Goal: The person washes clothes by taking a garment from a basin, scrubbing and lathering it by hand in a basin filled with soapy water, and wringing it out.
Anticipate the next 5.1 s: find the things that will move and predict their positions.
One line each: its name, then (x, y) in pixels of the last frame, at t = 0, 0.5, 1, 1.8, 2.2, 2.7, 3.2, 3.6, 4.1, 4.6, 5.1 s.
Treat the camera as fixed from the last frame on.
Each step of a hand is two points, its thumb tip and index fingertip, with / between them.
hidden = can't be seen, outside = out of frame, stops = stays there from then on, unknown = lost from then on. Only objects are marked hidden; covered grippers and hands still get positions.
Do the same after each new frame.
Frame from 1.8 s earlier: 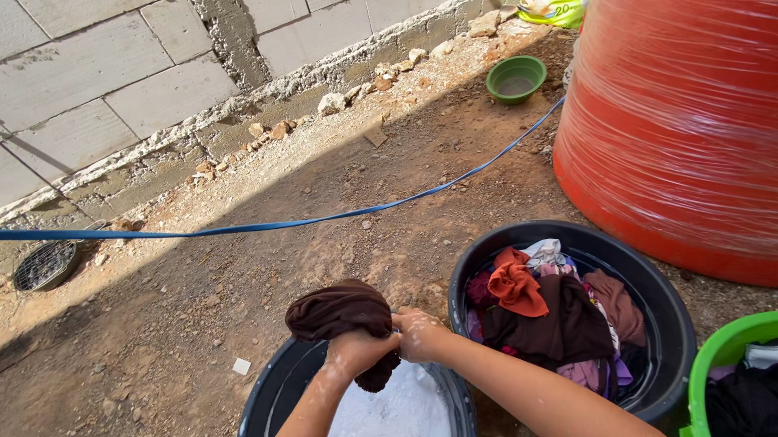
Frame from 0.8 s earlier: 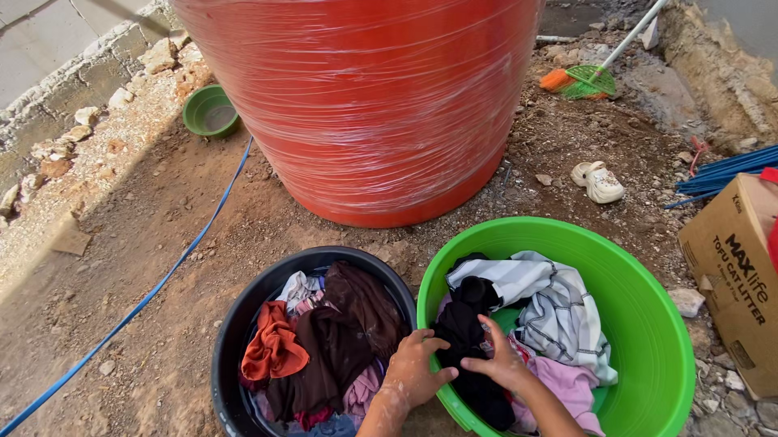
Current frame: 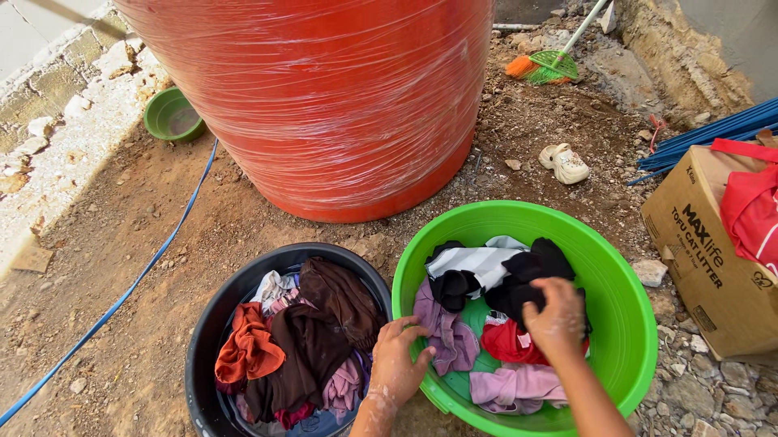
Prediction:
small red shirt with a white print: (515, 344) (495, 320) (450, 309) outside outside outside outside outside outside outside outside
black garment: (535, 282) (550, 301) (550, 301) hidden hidden hidden hidden hidden hidden hidden hidden
left hand: (431, 353)/(426, 333) (452, 371)/(449, 351) (425, 284)/(424, 263) outside outside outside outside outside outside outside outside
right hand: (530, 306)/(538, 285) (494, 304)/(498, 302) (469, 294)/(485, 252) outside outside outside outside outside outside outside outside

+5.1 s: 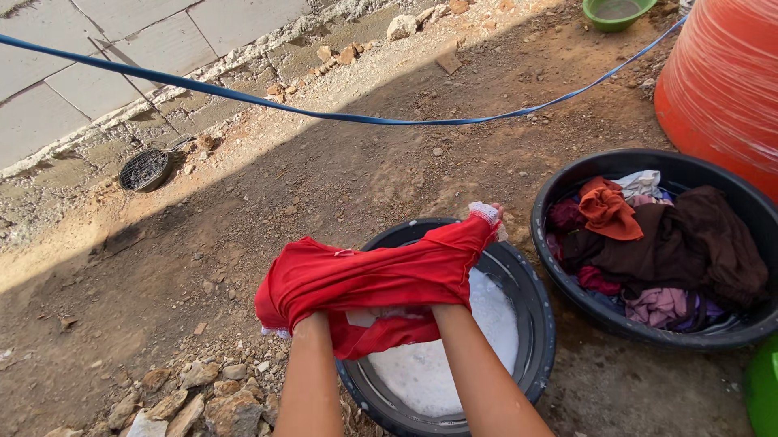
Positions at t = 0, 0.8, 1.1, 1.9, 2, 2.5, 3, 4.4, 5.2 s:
small red shirt with a white print: (377, 285) (415, 292) (407, 301) (433, 318) (431, 312) (429, 294) (424, 316) (430, 312) (442, 278)
left hand: (296, 245)/(313, 225) (384, 303)/(399, 303) (302, 263)/(292, 267) (418, 351)/(407, 313) (419, 349)/(407, 312) (411, 312)/(399, 300) (391, 338)/(394, 333) (402, 328)/(396, 317) (385, 278)/(379, 271)
right hand: (432, 216)/(412, 221) (516, 225)/(492, 227) (523, 251)/(513, 254) (432, 347)/(439, 299) (428, 342)/(437, 298) (445, 333)/(449, 307) (459, 338)/(452, 319) (453, 298)/(449, 288) (472, 259)/(465, 258)

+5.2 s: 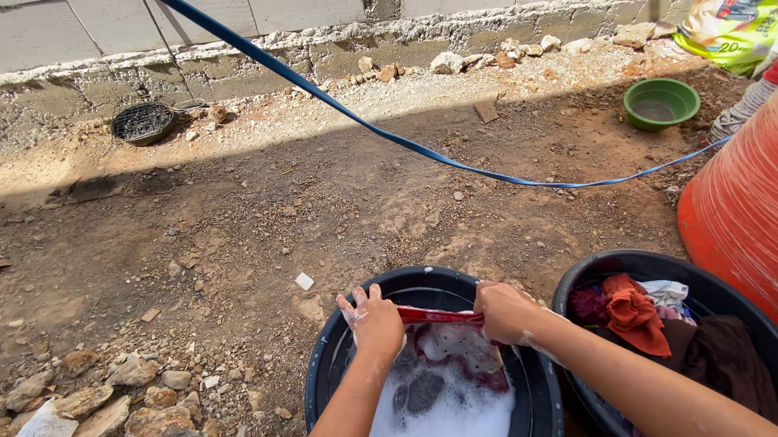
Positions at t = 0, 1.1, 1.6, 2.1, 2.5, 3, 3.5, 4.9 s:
small red shirt with a white print: (452, 340) (459, 358) (470, 390) (459, 375) (455, 379) (471, 381) (461, 380) (473, 390)
left hand: (388, 323)/(383, 312) (450, 346)/(451, 344) (471, 339)/(477, 338) (440, 314)/(450, 319) (442, 314)/(458, 326) (448, 324)/(465, 339) (434, 308)/(451, 317) (445, 327)/(465, 335)
right hand: (492, 329)/(483, 324) (502, 348)/(485, 339) (443, 316)/(455, 330) (430, 348)/(442, 361) (413, 358)/(432, 378) (456, 303)/(463, 329) (440, 333)/(444, 351) (435, 327)/(447, 345)

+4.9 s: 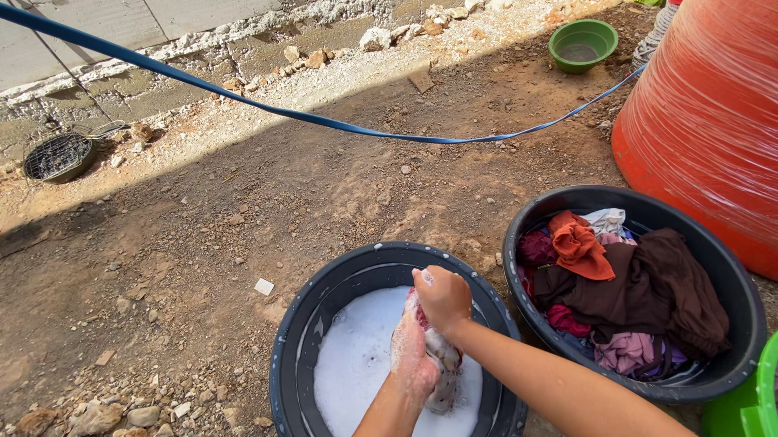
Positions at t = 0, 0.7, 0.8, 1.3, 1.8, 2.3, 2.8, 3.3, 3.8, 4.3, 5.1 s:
small red shirt with a white print: (439, 352) (435, 344) (424, 352) (406, 355) (414, 317) (443, 343) (432, 350) (421, 319) (420, 356) (410, 359) (422, 298)
left hand: (407, 299)/(426, 302) (412, 286)/(425, 292) (409, 279)/(422, 286) (380, 274)/(398, 277) (413, 333)/(405, 318) (415, 288)/(432, 298) (431, 285)/(443, 312) (401, 304)/(406, 310) (390, 292)/(405, 292) (398, 299)/(416, 299) (402, 273)/(407, 280)
right hand: (390, 301)/(406, 315) (406, 274)/(422, 294) (408, 293)/(422, 312) (375, 294)/(398, 310) (428, 275)/(421, 278) (402, 277)/(416, 284) (417, 281)/(401, 271) (433, 284)/(431, 279) (385, 334)/(393, 337) (387, 325)/(402, 336) (425, 272)/(425, 273)

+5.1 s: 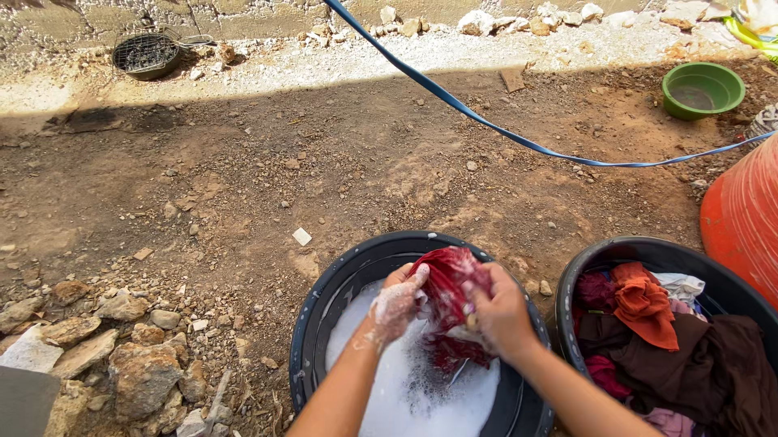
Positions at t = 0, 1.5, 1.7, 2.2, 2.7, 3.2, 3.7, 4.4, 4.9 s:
small red shirt with a white print: (453, 303) (442, 333) (462, 314) (440, 357) (446, 352) (437, 330) (451, 361) (431, 337) (425, 325)
left hand: (440, 273)/(443, 282) (449, 320)/(445, 315) (451, 309)/(446, 321) (436, 287)/(452, 292) (467, 288)/(469, 306) (432, 283)/(450, 292) (435, 302)/(451, 310) (421, 341)/(421, 331) (415, 284)/(445, 292)
right hand: (464, 279)/(463, 280) (452, 306)/(453, 304) (494, 257)/(488, 244) (433, 311)/(434, 313) (460, 326)/(442, 299) (415, 343)/(438, 337) (439, 297)/(447, 311) (479, 356)/(478, 339) (407, 315)/(431, 325)

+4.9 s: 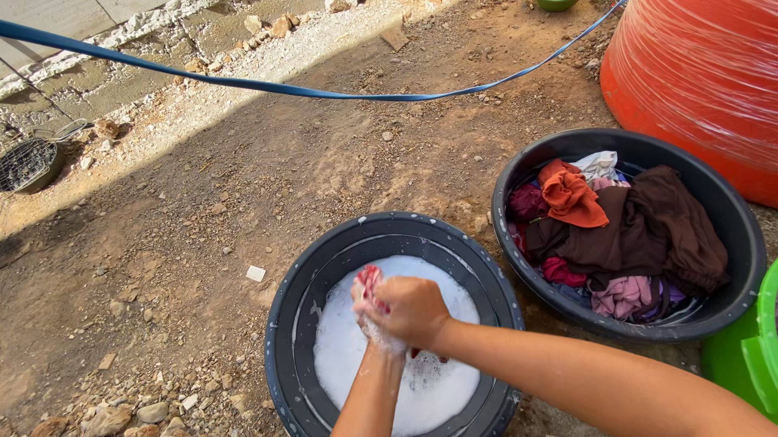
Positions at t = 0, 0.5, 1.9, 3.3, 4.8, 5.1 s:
small red shirt with a white print: (387, 311) (419, 328) (414, 341) (415, 321) (417, 315) (410, 321)
left hand: (366, 276)/(398, 271) (384, 280)/(415, 277) (430, 330)/(430, 298) (390, 322)/(377, 307) (385, 274)/(402, 278) (394, 336)/(383, 317)
right hand: (361, 310)/(388, 309) (392, 264)/(405, 284) (429, 311)/(394, 275) (403, 284)/(402, 286) (390, 244)/(402, 252) (430, 305)/(430, 301)

